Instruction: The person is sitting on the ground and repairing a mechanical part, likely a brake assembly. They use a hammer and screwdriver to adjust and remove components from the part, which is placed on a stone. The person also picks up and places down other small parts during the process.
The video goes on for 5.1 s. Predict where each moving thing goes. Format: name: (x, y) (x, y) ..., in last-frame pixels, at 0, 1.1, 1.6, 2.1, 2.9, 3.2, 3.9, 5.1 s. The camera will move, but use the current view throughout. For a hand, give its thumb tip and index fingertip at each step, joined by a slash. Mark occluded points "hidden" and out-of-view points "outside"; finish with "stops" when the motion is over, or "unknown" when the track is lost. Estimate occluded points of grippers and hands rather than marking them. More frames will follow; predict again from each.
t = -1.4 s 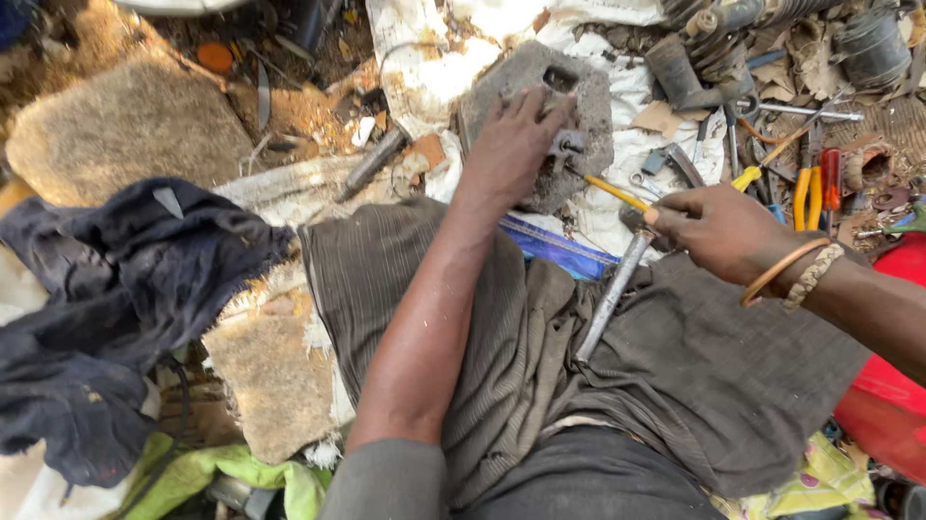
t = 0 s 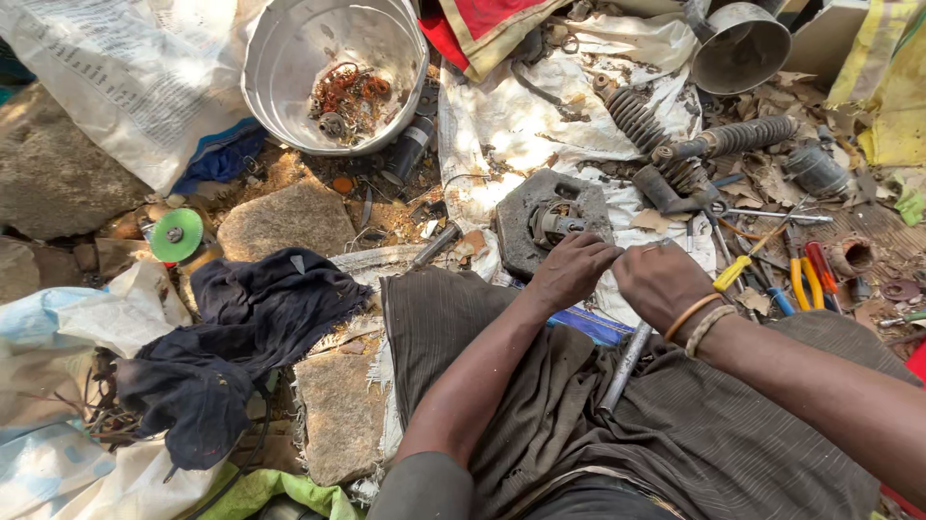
green-handled screwdriver with yellow shaft: (619, 254) (643, 265) (643, 271) (622, 264) (637, 280) (636, 274) (635, 269) (624, 267)
left hand: (605, 262)/(621, 252) (628, 268)/(629, 260) (621, 274)/(639, 260) (574, 244)/(578, 252) (604, 266)/(624, 278) (607, 267)/(624, 277) (606, 268)/(630, 280) (623, 277)/(638, 285)
right hand: (628, 281)/(641, 269) (666, 285)/(677, 267) (640, 295)/(660, 262) (642, 284)/(649, 274) (649, 291)/(668, 282) (651, 291)/(666, 283) (652, 286)/(666, 272) (647, 277)/(658, 270)

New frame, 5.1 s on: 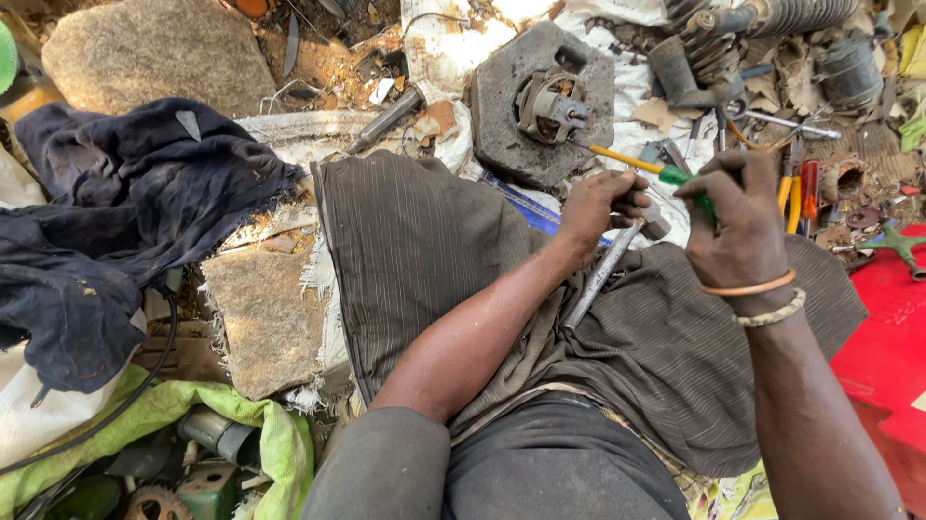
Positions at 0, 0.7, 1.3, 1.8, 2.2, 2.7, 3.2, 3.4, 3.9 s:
green-handled screwdriver with yellow shaft: (657, 169) (667, 171) (667, 175) (655, 152) (472, 57) (461, 49) (467, 48) (469, 51) (477, 44)
left hand: (632, 172)/(646, 185) (629, 185)/(661, 150) (630, 187)/(666, 149) (635, 156)/(620, 143) (491, 85)/(476, 77) (481, 78)/(469, 73) (485, 79)/(473, 76) (485, 78)/(472, 74) (492, 74)/(478, 73)
right hand: (684, 188)/(700, 180) (688, 191)/(704, 192) (687, 199)/(709, 178) (673, 176)/(666, 176) (563, 146)/(575, 147) (569, 148)/(575, 151) (571, 149)/(578, 148) (572, 146)/(580, 144) (572, 140)/(581, 139)

